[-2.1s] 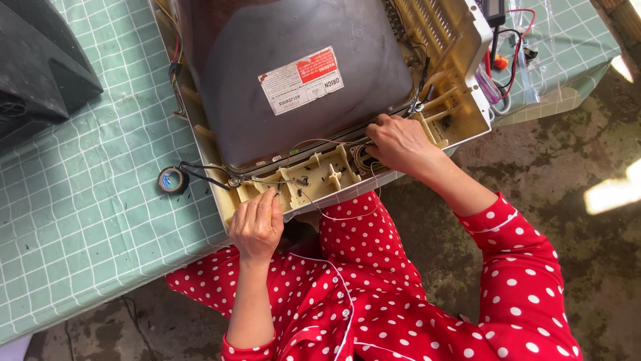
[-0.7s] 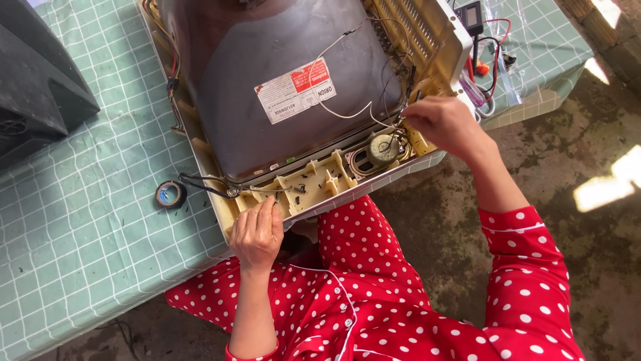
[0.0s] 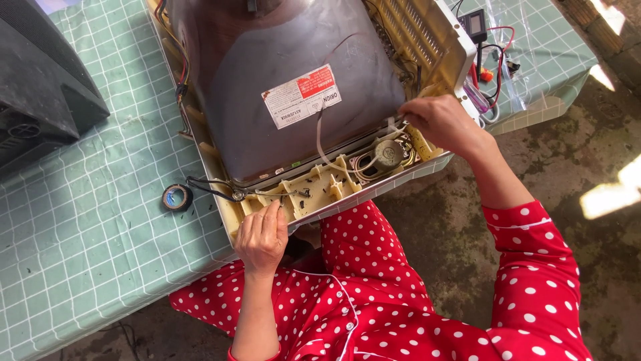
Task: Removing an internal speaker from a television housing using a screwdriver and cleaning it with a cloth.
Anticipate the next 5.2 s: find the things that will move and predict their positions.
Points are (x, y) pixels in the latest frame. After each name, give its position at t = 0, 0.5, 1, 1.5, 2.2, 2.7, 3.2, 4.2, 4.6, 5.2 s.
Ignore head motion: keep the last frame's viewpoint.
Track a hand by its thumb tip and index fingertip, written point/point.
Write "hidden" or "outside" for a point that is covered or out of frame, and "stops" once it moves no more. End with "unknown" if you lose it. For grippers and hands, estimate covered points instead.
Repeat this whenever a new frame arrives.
oval speaker with wires: (384, 157) (384, 157) (381, 156) (378, 162) (384, 146) (400, 123) (411, 135) (335, 172) (283, 218) (284, 214)
left hand: (279, 209)/(276, 202) (276, 207)/(275, 199) (280, 208)/(277, 201) (280, 205)/(278, 199) (283, 206)/(280, 198) (280, 202)/(279, 196) (282, 205)/(278, 197) (332, 218)/(273, 178) (268, 251)/(255, 216) (268, 215)/(262, 200)
right hand: (409, 113)/(401, 113) (413, 60)/(415, 35) (389, 153)/(398, 135) (384, 173)/(398, 138) (385, 159)/(406, 123) (412, 143)/(406, 106) (444, 174)/(424, 138) (366, 177)/(340, 177) (304, 253)/(288, 186) (301, 241)/(300, 176)

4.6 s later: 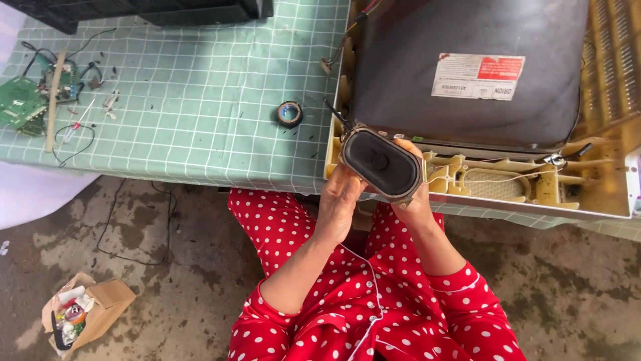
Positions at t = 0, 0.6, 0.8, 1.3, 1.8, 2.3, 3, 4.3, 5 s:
oval speaker with wires: (382, 162) (380, 162) (354, 149) (366, 160) (373, 155) (360, 150) (362, 150) (387, 158) (411, 149)
white tissue piece: hidden hidden hidden hidden hidden hidden hidden outside (442, 179)
left hand: (361, 177)/(360, 146) (368, 154)/(369, 139) (343, 140)/(343, 126) (363, 150)/(365, 132) (374, 149)/(375, 128) (361, 143)/(359, 125) (360, 144)/(360, 127) (385, 151)/(385, 131) (412, 193)/(412, 156)
right hand: (384, 200)/(401, 139) (386, 190)/(422, 134) (425, 171)/(437, 132) (488, 190)/(500, 167) outside outside outside/(635, 150) outside (476, 163)/(484, 121)

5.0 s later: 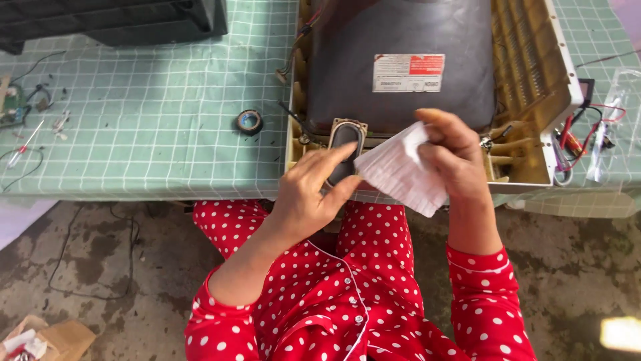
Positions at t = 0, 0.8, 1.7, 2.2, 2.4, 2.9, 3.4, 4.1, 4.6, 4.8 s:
white tissue piece: (393, 168) (334, 187) (349, 181) (344, 182) (334, 197) (353, 200) (290, 170) (280, 172) (283, 166) (313, 164)
white tissue piece: hidden hidden hidden hidden (410, 191) (395, 183) outside outside (621, 137) (621, 137)
left hand: (360, 177)/(357, 143) (355, 157)/(345, 163) (363, 145)/(354, 164) (366, 142)/(349, 162) (369, 197)/(351, 183) (368, 190)/(367, 197) (296, 155)/(307, 151) (287, 157)/(294, 142) (286, 151)/(289, 132) (308, 148)/(312, 132)
right hand: (420, 151)/(421, 112) (366, 160)/(364, 159) (382, 147)/(383, 156) (373, 182)/(387, 176) (382, 166)/(392, 169) (395, 188)/(395, 187) outside (635, 151)/outside outside outside

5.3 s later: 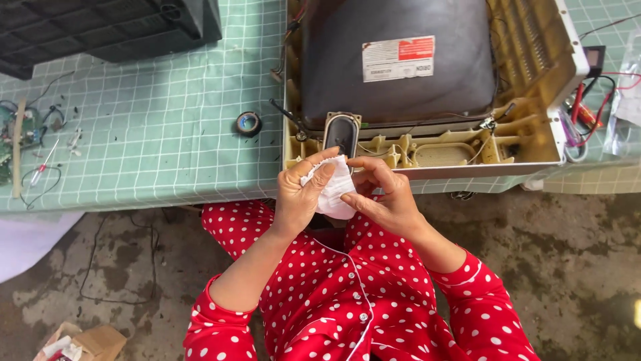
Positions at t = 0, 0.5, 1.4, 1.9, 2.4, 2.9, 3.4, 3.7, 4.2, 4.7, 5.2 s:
oval speaker with wires: (340, 138) (340, 138) (340, 138) (334, 149) (329, 152) (318, 149) (334, 144) (458, 162) (548, 182) (564, 153) (558, 135)
white tissue piece: (335, 187) (343, 197) (361, 192) (363, 199) (364, 202) (375, 203) (405, 197) (522, 204) (557, 215) (582, 179) (577, 156)
left hand: (334, 169)/(337, 153) (333, 196)/(333, 182) (316, 161)/(298, 139) (327, 151)/(321, 140) (323, 155)/(319, 143) (313, 155)/(315, 142) (326, 151)/(331, 136) (434, 165)/(441, 151) (518, 182)/(522, 168) (538, 152)/(539, 137) (536, 141)/(542, 128)
right hand: (341, 197)/(349, 160) (356, 185)/(357, 184) (375, 184)/(373, 175) (374, 188)/(373, 181) (377, 191)/(376, 183) (389, 192)/(387, 183) (422, 189)/(423, 180) (523, 210)/(538, 191) (546, 206)/(550, 202) (565, 168)/(567, 165) (565, 146)/(565, 144)

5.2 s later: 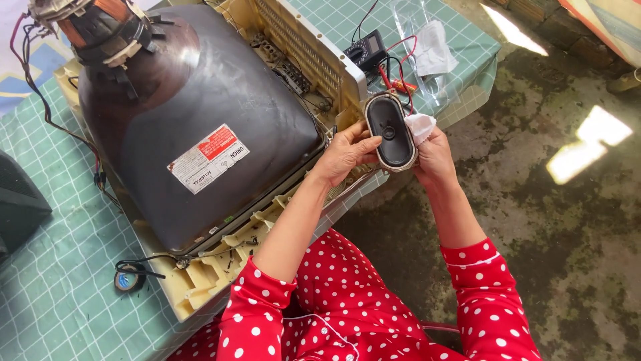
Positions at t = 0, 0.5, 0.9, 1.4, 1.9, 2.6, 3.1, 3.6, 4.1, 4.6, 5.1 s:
white tissue piece: (421, 127) (411, 119) (395, 98) (364, 102) (360, 115) (357, 107) (370, 95) (385, 126) (391, 126) (390, 145) (389, 158)
left hand: (382, 140)/(381, 121) (375, 136)/(371, 119) stops
right hand: (407, 125)/(406, 123) (415, 116)/(414, 109) (408, 97)/(399, 95) (367, 99)/(360, 92) (367, 118)/(360, 113) (358, 115)/(353, 110) (372, 100)/(369, 96) (388, 131)/(385, 126) (392, 130)/(391, 123) (393, 151)/(392, 145) (397, 161)/(390, 163)

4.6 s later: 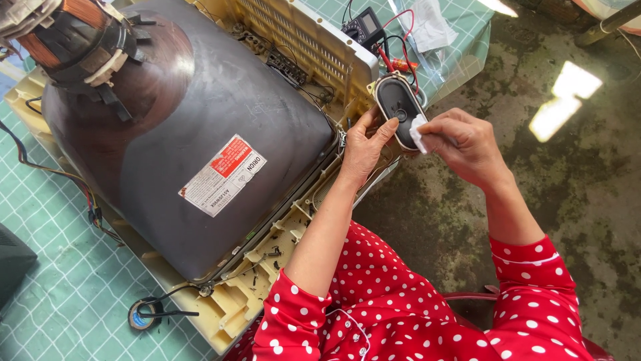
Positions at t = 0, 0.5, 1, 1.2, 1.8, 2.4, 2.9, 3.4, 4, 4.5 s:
white tissue piece: (419, 132) (420, 146) (415, 119) (421, 111) (393, 94) (401, 107) (394, 101) (397, 90) (391, 91) (397, 106)
right hand: (422, 138)/(422, 132) (429, 149)/(421, 152) (419, 120)/(418, 113) (424, 103)/(420, 88) (399, 94)/(393, 84) (407, 114)/(400, 110) (399, 108)/(394, 106) (404, 93)/(398, 91) (400, 91)/(392, 83) (404, 115)/(396, 114)

